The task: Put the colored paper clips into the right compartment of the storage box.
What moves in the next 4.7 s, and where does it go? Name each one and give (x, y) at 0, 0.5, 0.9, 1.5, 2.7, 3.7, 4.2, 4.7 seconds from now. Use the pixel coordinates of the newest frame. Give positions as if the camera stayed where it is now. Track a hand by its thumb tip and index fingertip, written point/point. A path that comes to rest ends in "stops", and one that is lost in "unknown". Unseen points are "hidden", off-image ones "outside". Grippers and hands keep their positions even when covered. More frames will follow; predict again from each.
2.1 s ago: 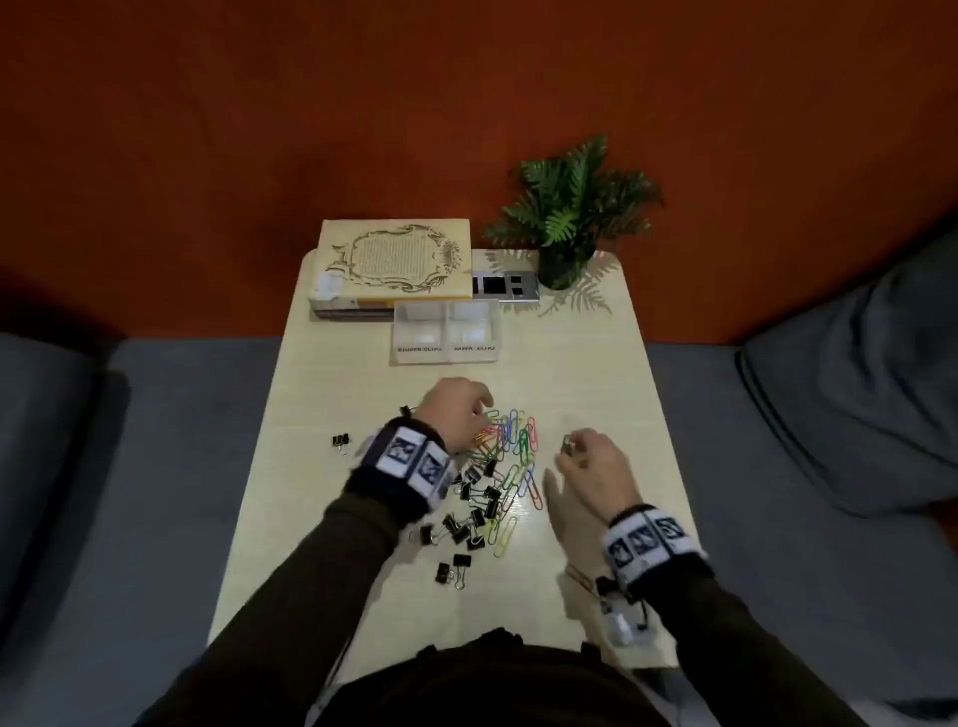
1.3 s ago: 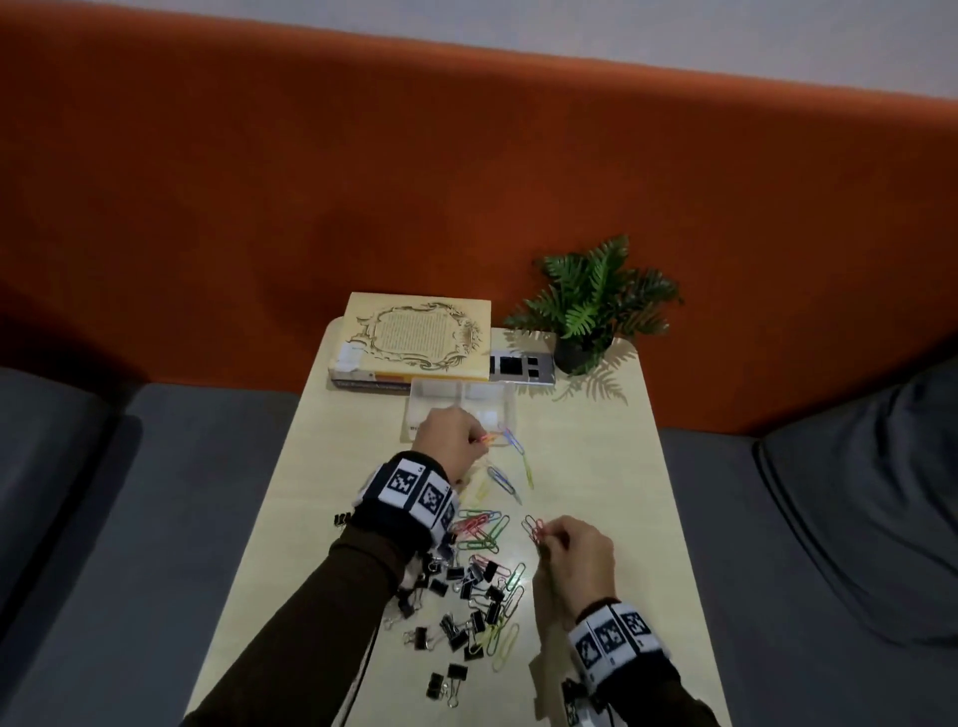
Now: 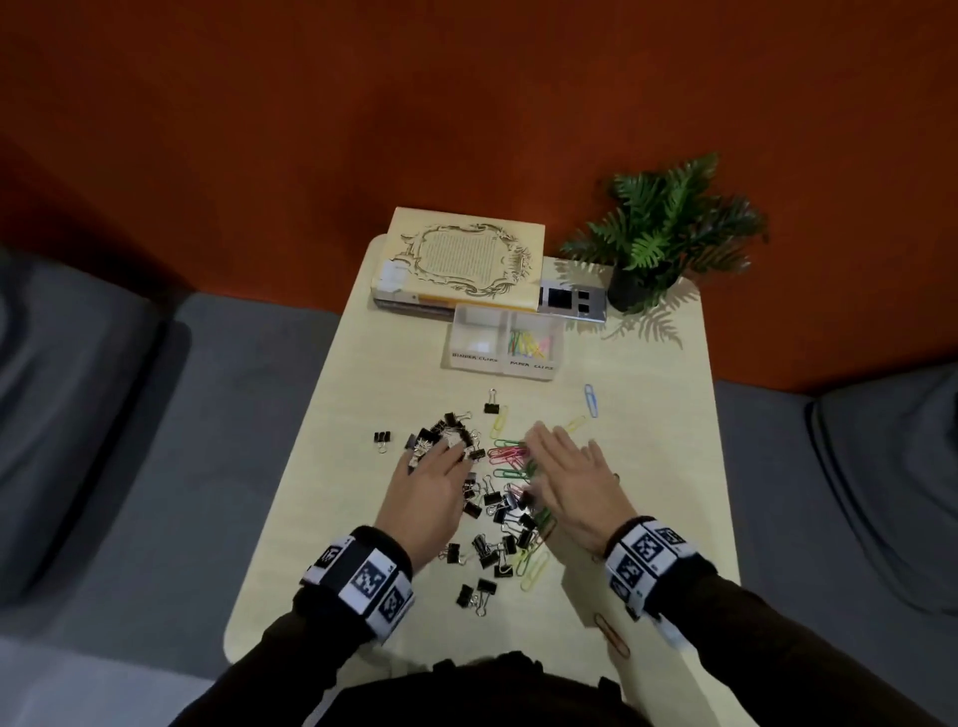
bunch of colored paper clips: (509, 454) (557, 415) (558, 417) (558, 417) (558, 417) (556, 449) (555, 465) (548, 344)
left hand: (459, 481)/(471, 447) (492, 510)/(545, 474) (464, 534)/(511, 485) (485, 548)/(535, 502) (423, 634)/(494, 581) (550, 445)/(560, 415) (532, 461)/(529, 454) (531, 350)/(525, 350)
right hand: (530, 478)/(530, 432) (568, 476)/(561, 434) (531, 542)/(537, 484) (551, 573)/(550, 505) (552, 497)/(552, 440) (596, 424)/(585, 389) (582, 497)/(579, 492) (591, 481)/(582, 486)

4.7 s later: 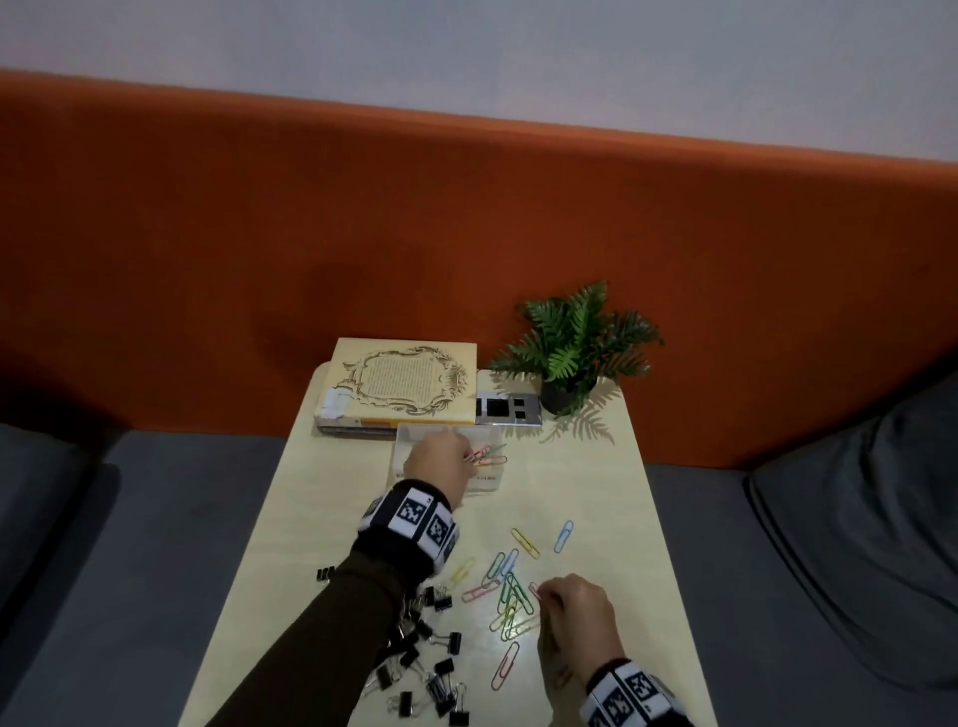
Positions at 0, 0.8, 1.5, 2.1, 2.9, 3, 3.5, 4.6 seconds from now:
bunch of colored paper clips: (536, 591) (474, 437) hidden hidden hidden hidden hidden hidden
bunch of colored paper clips: hidden hidden hidden hidden (500, 576) (497, 562) (485, 429) hidden
bunch of colored paper clips: hidden hidden hidden hidden (524, 606) (527, 605) (535, 568) hidden
left hand: (470, 464)/(466, 464) (441, 542)/(447, 517) (490, 564)/(502, 550) (525, 661)/(493, 569) (477, 576)/(478, 578) (477, 563)/(479, 566) (480, 436)/(482, 438) (456, 574)/(464, 567)
right hand: (545, 593)/(537, 600) (487, 428)/(481, 422) (569, 712)/(585, 629) (528, 647)/(523, 547) (542, 612)/(532, 608) (546, 615)/(536, 610) (552, 592)/(547, 588) (590, 616)/(586, 616)

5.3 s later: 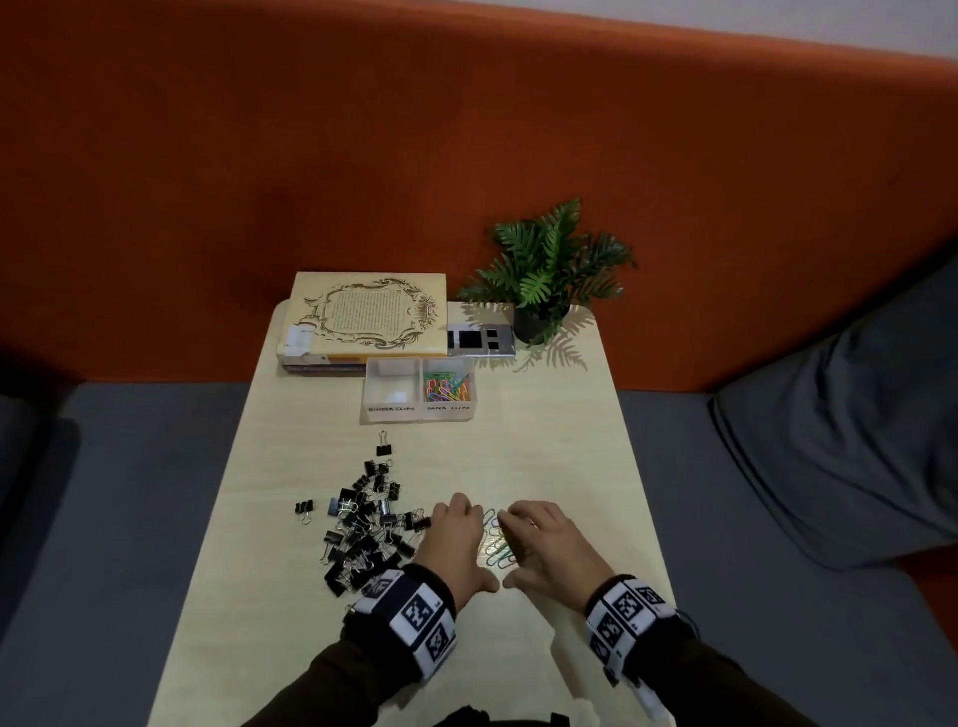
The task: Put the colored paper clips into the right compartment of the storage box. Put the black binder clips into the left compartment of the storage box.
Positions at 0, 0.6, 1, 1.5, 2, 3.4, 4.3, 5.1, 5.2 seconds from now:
bunch of colored paper clips: hidden (491, 523) (478, 486) hidden hidden hidden hidden hidden hidden
bunch of colored paper clips: (497, 543) (500, 539) (502, 538) (513, 469) (464, 375) hidden hidden hidden hidden
bunch of black binder clips: hidden hidden hidden hidden hidden hidden (370, 549) (403, 368) hidden
bunch of black binder clips: hidden hidden hidden hidden hidden hidden (403, 534) (428, 540) (432, 519)
left hand: (500, 578)/(480, 522) (451, 531)/(461, 513) (457, 487)/(457, 487) (444, 370)/(436, 360) (458, 508)/(464, 494) (403, 447)/(405, 436) (365, 561)/(367, 540) (395, 371)/(403, 370) (399, 379)/(403, 364)
right hand: (507, 582)/(501, 515) (509, 541)/(515, 542) (513, 558)/(522, 548) (518, 492)/(527, 485) (453, 374)/(471, 384) (479, 385)/(466, 389) (408, 549)/(391, 519) (431, 541)/(414, 541) (427, 523)/(422, 526)

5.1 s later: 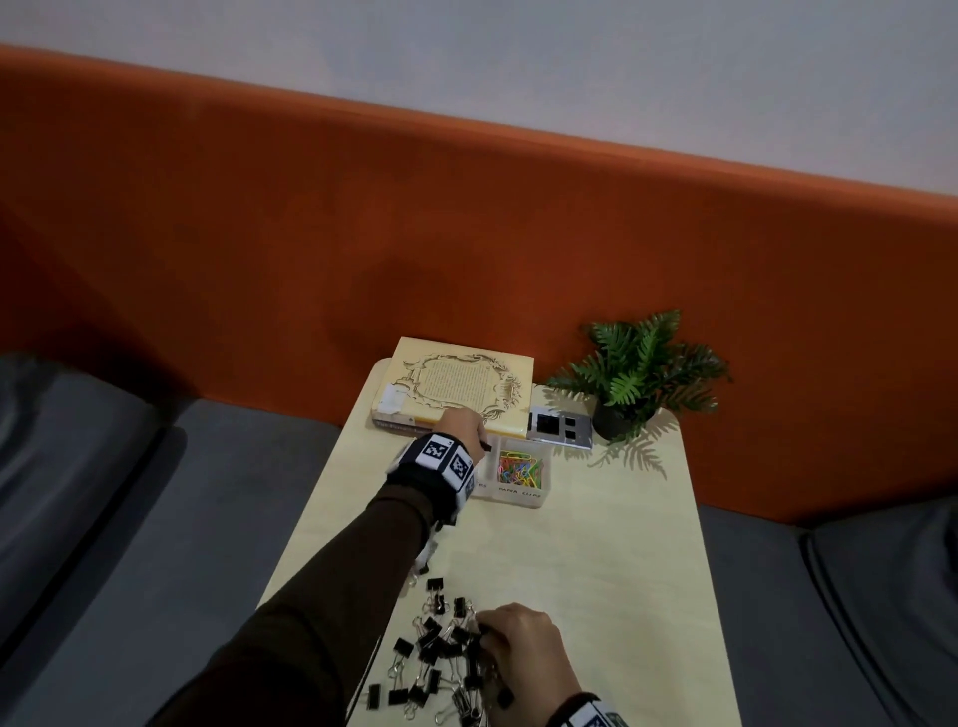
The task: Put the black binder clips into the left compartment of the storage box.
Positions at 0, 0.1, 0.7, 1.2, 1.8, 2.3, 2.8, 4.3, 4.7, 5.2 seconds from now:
bunch of black binder clips: (482, 631) (490, 610) (454, 453) hidden hidden hidden hidden hidden hidden hidden
bunch of black binder clips: hidden hidden hidden (425, 575) (456, 606) (468, 456) (465, 453) hidden hidden hidden
bunch of black binder clips: hidden hidden hidden (457, 602) (486, 634) (487, 643) (502, 504) hidden hidden hidden
bunch of black binder clips: hidden hidden hidden hidden hidden hidden hidden (432, 648) (468, 464) hidden
bunch of black binder clips: hidden hidden hidden hidden hidden hidden hidden (492, 663) (496, 664) (511, 526)
left hand: (476, 445)/(483, 445) (478, 454)/(483, 439) (398, 535)/(401, 507) (440, 617)/(430, 545) (456, 621)/(462, 604) (467, 472)/(473, 455) (465, 459)/(466, 445) (442, 650)/(445, 644) (470, 474)/(474, 466) (436, 467)/(443, 454)
right hand: (484, 633)/(468, 629) (484, 613)/(479, 615) (465, 442)/(456, 428) (443, 654)/(454, 576) (497, 632)/(483, 628) (500, 639)/(486, 645) (493, 514)/(480, 506) (494, 669)/(484, 647) (502, 664)/(487, 655) (498, 541)/(493, 532)

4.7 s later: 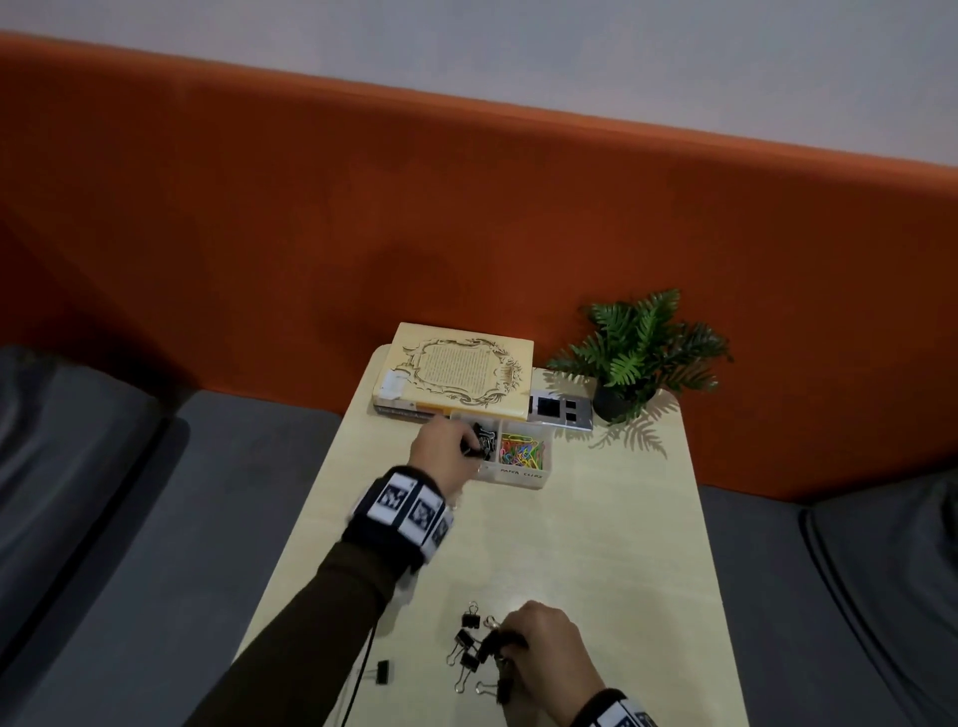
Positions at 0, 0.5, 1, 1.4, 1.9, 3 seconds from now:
bunch of black binder clips: (501, 640) (513, 506) hidden hidden hidden hidden
bunch of black binder clips: hidden hidden hidden (398, 684) (459, 647) (463, 445)
bunch of black binder clips: hidden (495, 651) (495, 651) (510, 661) (490, 643) (518, 461)
left hand: (472, 456)/(476, 449) (439, 450)/(445, 437) (430, 511)/(443, 495) (414, 702)/(415, 607) (465, 659)/(463, 636) (468, 454)/(467, 435)
right hand: (507, 639)/(493, 632) (501, 521)/(496, 512) (485, 493)/(484, 477) (506, 714)/(500, 626) (492, 646)/(480, 632) (510, 471)/(501, 460)

